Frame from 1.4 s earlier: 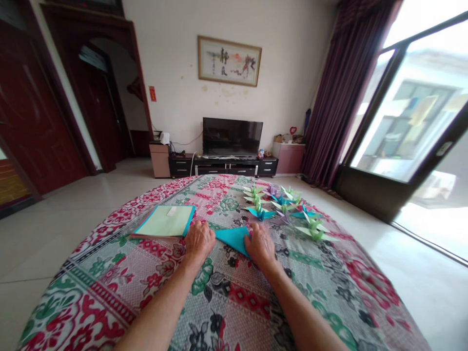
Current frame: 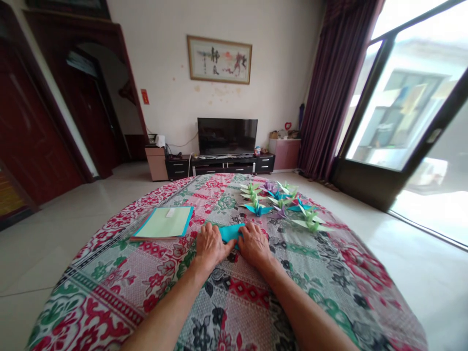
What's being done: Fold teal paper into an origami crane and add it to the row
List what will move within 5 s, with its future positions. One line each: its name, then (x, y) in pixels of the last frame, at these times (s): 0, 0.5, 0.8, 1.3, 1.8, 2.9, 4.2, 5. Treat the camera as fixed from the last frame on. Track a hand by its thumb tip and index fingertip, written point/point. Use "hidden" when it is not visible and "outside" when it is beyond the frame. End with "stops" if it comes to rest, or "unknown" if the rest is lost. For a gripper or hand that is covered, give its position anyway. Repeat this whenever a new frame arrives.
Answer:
teal origami paper sheet: (230, 233) (231, 235) (230, 234) (233, 234) (230, 234) (239, 238) (234, 221) (234, 222)
left hand: (233, 238)/(218, 232) (219, 234)/(216, 230) (212, 229)/(213, 229) (226, 232)/(226, 233) (202, 226)/(208, 223) (230, 239)/(228, 233) (237, 238)/(232, 218) (234, 238)/(234, 220)
right hand: (242, 236)/(241, 234) (242, 236)/(240, 234) (242, 236)/(240, 233) (241, 236)/(240, 234) (242, 236)/(240, 234) (250, 229)/(243, 220) (243, 217)/(243, 218) (239, 214)/(243, 212)

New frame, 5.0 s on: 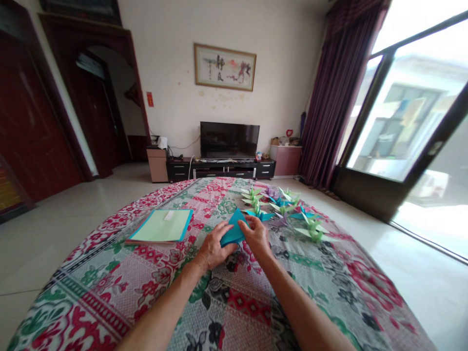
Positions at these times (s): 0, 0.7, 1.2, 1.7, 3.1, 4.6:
teal origami paper sheet: (235, 228) (228, 231) (224, 237) (222, 235) (229, 237) (224, 239)
left hand: (235, 245)/(234, 226) (216, 231)/(216, 239) (209, 239)/(214, 227) unknown
right hand: (240, 220)/(244, 218) (243, 218)/(244, 217) (240, 237)/(237, 229) (220, 267)/(220, 241) (237, 236)/(240, 229) (233, 232)/(238, 240)

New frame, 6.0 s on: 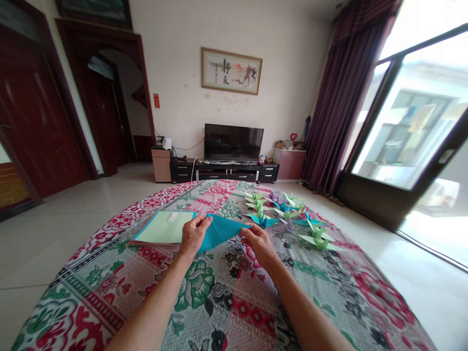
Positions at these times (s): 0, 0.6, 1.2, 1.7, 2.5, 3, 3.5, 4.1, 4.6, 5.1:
teal origami paper sheet: (219, 231) (219, 230) (220, 231) (221, 231) (228, 241) (229, 241) (229, 242) (231, 246) (241, 231) (241, 229)
left hand: (212, 218)/(210, 223) (212, 217)/(210, 221) (213, 218)/(212, 221) (215, 220)/(213, 225) (221, 229)/(219, 233) (220, 230)/(218, 233) (220, 230)/(219, 234) (234, 229)/(230, 235) (227, 218)/(224, 227) (233, 229)/(230, 229)
right hand: (243, 230)/(243, 227) (247, 226)/(245, 227) (250, 227)/(246, 227) (249, 228)/(246, 231) (254, 241)/(253, 243) (249, 243)/(243, 245) (242, 243)/(245, 243) (245, 233)/(241, 225) (250, 228)/(247, 226) (251, 225)/(248, 223)

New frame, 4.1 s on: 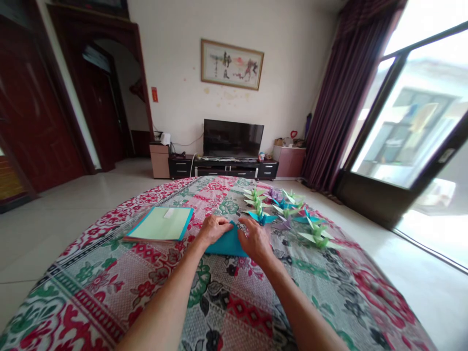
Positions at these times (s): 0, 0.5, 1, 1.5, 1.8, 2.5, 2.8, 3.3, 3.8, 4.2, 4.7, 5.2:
teal origami paper sheet: (228, 243) (239, 228) (238, 226) (237, 224) (237, 226) (238, 227) (237, 228) (236, 234) (233, 236) (230, 237) stops
left hand: (231, 225)/(228, 231) (224, 215)/(221, 224) (230, 225)/(227, 226) (219, 215)/(213, 218) (215, 213)/(211, 215) (215, 212)/(213, 217) (214, 213)/(213, 220) (212, 225)/(211, 231) (211, 227)/(210, 232) (212, 227)/(212, 227) (214, 227)/(213, 231) (227, 237)/(215, 230)
right hand: (243, 230)/(239, 222) (249, 225)/(245, 223) (249, 222)/(246, 220) (249, 222)/(246, 220) (248, 222)/(245, 220) (247, 223)/(244, 222) (247, 224)/(245, 222) (248, 232)/(247, 225) (248, 236)/(247, 223) (241, 236)/(237, 237) (235, 241)/(239, 238) (234, 241)/(239, 238)

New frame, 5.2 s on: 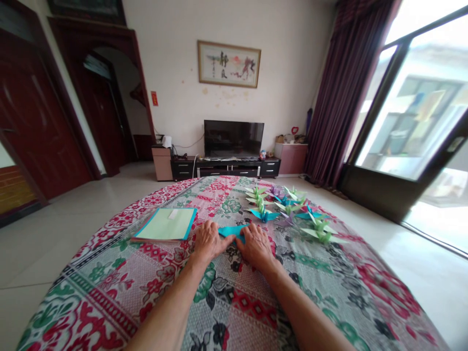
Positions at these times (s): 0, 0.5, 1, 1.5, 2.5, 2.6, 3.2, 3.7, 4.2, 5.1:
left hand: (231, 236)/(219, 229) (221, 232)/(218, 229) (212, 227)/(214, 229) (206, 224)/(213, 221) (224, 238)/(226, 231) (225, 236)/(226, 227) (230, 243)/(228, 225) (220, 243)/(225, 230) (222, 236)/(223, 228) (221, 236)/(225, 234)
right hand: (238, 239)/(242, 236) (239, 239)/(242, 236) (239, 239)/(242, 236) (239, 239)/(242, 236) (252, 236)/(249, 230) (252, 233)/(249, 227) (241, 242)/(243, 236) (251, 243)/(251, 238) (249, 234)/(247, 235) (248, 249)/(242, 232)

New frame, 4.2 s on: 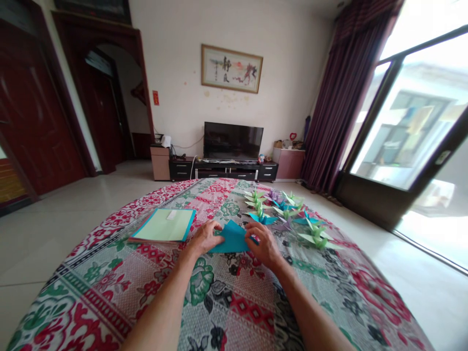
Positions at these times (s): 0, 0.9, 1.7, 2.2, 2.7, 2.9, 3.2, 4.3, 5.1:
left hand: (220, 238)/(221, 231) (220, 239)/(224, 236) (209, 248)/(217, 250) (204, 242)/(212, 242) (204, 240)/(219, 229) (204, 241)/(216, 233) (201, 241)/(212, 236) (219, 241)/(219, 227) (223, 238)/(222, 241)
right hand: (248, 238)/(246, 238) (247, 252)/(241, 236) (226, 259)/(226, 245) (226, 270)/(225, 253) (227, 263)/(226, 254) (228, 263)/(226, 255) (240, 269)/(230, 252) (238, 247)/(241, 254) (236, 248)/(241, 254)

